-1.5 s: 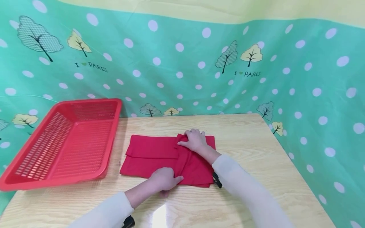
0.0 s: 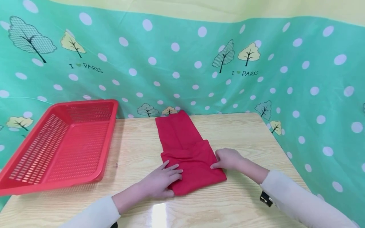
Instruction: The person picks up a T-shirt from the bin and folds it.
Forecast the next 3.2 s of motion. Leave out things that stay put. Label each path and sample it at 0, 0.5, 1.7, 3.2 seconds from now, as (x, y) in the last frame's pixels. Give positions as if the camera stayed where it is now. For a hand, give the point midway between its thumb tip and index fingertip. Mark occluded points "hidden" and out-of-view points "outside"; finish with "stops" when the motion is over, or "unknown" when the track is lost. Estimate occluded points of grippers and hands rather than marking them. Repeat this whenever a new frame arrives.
left hand: (176, 186) (164, 183) (161, 176) (162, 147)
right hand: (214, 167) (207, 172) (207, 174) (193, 146)

